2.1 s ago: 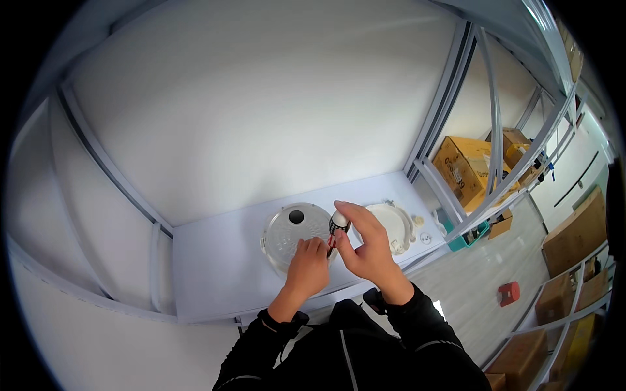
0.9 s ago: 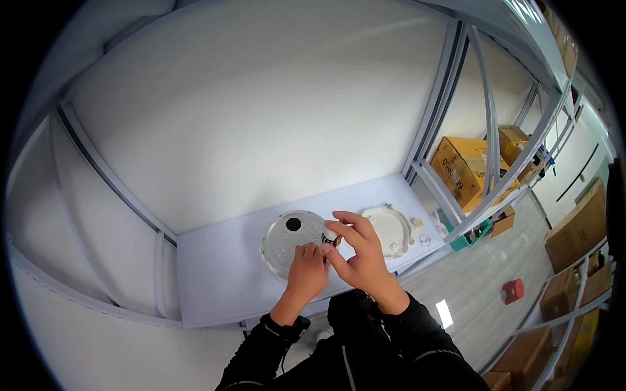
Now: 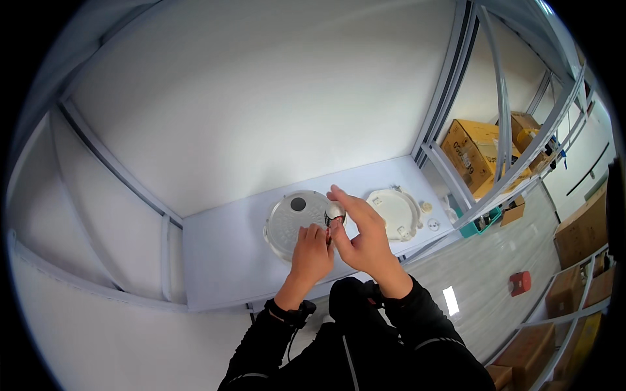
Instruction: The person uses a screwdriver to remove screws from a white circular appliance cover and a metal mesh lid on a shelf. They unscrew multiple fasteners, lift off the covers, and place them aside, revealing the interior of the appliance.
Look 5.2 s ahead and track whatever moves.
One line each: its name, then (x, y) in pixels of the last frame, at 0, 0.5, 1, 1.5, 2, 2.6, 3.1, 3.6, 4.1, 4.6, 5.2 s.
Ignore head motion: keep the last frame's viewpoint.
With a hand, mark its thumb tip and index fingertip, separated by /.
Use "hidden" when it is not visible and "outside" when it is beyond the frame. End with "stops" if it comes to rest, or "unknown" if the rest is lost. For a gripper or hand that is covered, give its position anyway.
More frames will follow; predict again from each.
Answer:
screwdriver with stars-and-stripes handle: (333, 220) (330, 218) (334, 217) (331, 212) (339, 205) (351, 203) (353, 210) (358, 224) (354, 223) stops
round white appliance with metal mesh lid: (300, 226) (300, 226) (300, 226) (300, 226) (300, 226) (303, 226) (305, 226) (317, 221) stops
left hand: (331, 242)/(326, 236) (332, 244)/(326, 235) (331, 244)/(324, 236) (332, 243)/(322, 237) (328, 238)/(319, 239) (320, 253)/(311, 239) (322, 255)/(309, 246) (345, 245)/(333, 240) (337, 246)/(332, 241) stops
right hand: (325, 223)/(330, 194) (327, 225)/(326, 195) (333, 223)/(329, 194) (331, 222)/(324, 186) (339, 210)/(331, 173) (353, 207)/(350, 170) (354, 214)/(354, 178) (357, 229)/(353, 199) (352, 228)/(349, 199) (353, 228)/(348, 196) (355, 225)/(349, 193)

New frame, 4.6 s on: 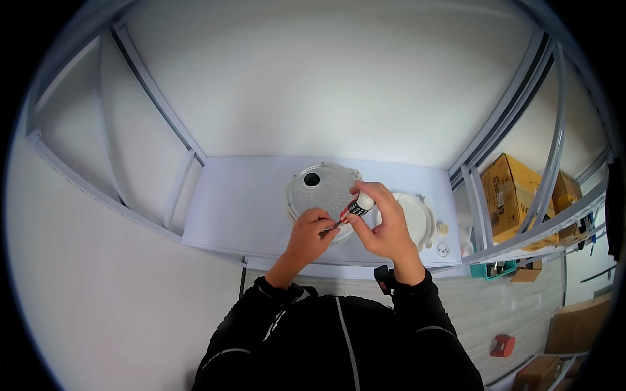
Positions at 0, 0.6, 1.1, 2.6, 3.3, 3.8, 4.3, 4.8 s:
screwdriver with stars-and-stripes handle: (352, 211) (349, 211) (347, 217) (347, 211) (343, 207) (346, 201) (347, 201) (341, 199)
right hand: (350, 216)/(354, 182) (352, 214)/(357, 180) (351, 217)/(355, 192) (346, 212)/(351, 186) (341, 208)/(348, 180) (342, 203)/(355, 170) (345, 201)/(352, 170) (338, 203)/(346, 171)

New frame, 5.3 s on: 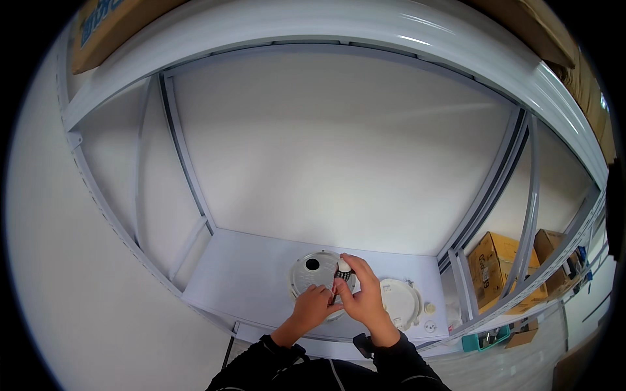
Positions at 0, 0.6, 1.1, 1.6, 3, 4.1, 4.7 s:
screwdriver with stars-and-stripes handle: (340, 277) (340, 275) (364, 266) (368, 268) (357, 280) (347, 286) (342, 286)
left hand: (341, 307)/(328, 301) (341, 306)/(327, 302) (338, 305)/(328, 300) (317, 309)/(312, 300) (328, 313)/(321, 303) stops
right hand: (335, 281)/(344, 256) (338, 278)/(344, 252) (360, 270)/(373, 244) (364, 271)/(381, 245) (343, 285)/(365, 258) (336, 290)/(352, 265) (332, 292)/(347, 267)

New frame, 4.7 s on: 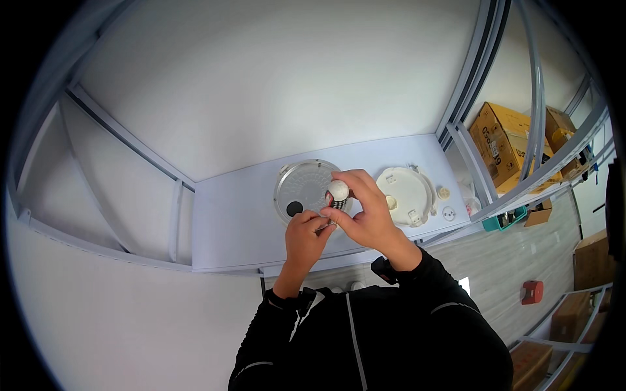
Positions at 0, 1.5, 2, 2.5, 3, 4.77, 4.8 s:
screwdriver with stars-and-stripes handle: (335, 199) (327, 206) (326, 207) (323, 205) (320, 217) (327, 205) (327, 205)
right hand: (325, 210)/(332, 174) (324, 216)/(318, 192) (326, 210)/(320, 186) (320, 216)/(313, 192) (323, 221)/(311, 201) (327, 216)/(319, 180) (328, 214)/(320, 179)

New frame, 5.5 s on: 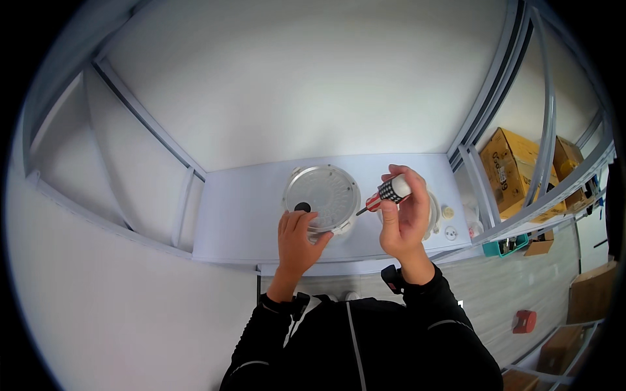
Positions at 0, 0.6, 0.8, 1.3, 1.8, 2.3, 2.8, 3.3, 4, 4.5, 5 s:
screwdriver with stars-and-stripes handle: (384, 195) (381, 199) (372, 204) (360, 210) (357, 211) (355, 213) (352, 210) (350, 214) (349, 209) (346, 213) (342, 211)
left hand: (328, 233)/(316, 217) (327, 236)/(312, 229) (350, 235)/(333, 230) (346, 235)/(340, 229) (346, 234)/(338, 230) (347, 234)/(339, 229) (347, 233)/(338, 226) (346, 231)/(339, 227) (346, 232)/(336, 227) (342, 230)/(336, 225) (345, 235)/(341, 226)
right hand: (383, 200)/(403, 170) (375, 209)/(399, 170) (363, 216)/(388, 170) (353, 221)/(363, 187) (349, 224)/(358, 189) (352, 224)/(356, 186) (351, 223)/(351, 190) (343, 227)/(344, 196) (343, 220)/(343, 187) (343, 217)/(338, 189) (343, 218)/(336, 192)

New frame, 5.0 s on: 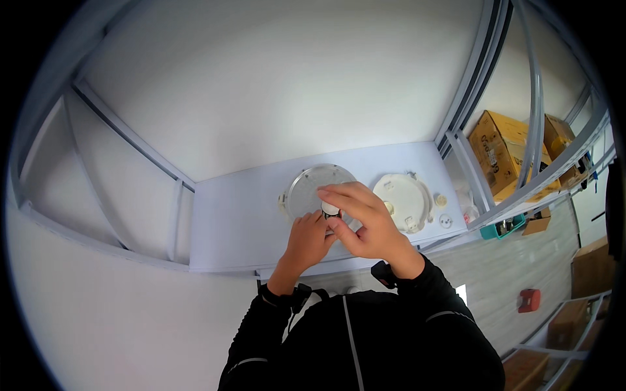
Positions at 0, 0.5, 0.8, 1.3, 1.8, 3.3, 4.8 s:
screwdriver with stars-and-stripes handle: (330, 212) (327, 217) (332, 211) (330, 200) (348, 190) (364, 190) (326, 204)
round white appliance with metal mesh lid: (321, 199) (321, 199) (321, 199) (321, 199) (321, 199) (313, 192) (308, 192)
left hand: (338, 234)/(333, 225) (339, 233)/(329, 227) (339, 232)/(330, 228) (343, 231)/(331, 226) (343, 229)/(335, 226) (338, 225)/(321, 223) (325, 229)/(321, 225)
right hand: (331, 219)/(321, 194) (329, 230)/(321, 202) (335, 223)/(327, 194) (325, 209)/(326, 172) (341, 195)/(352, 160) (355, 200)/(377, 160) (328, 211)/(323, 181)

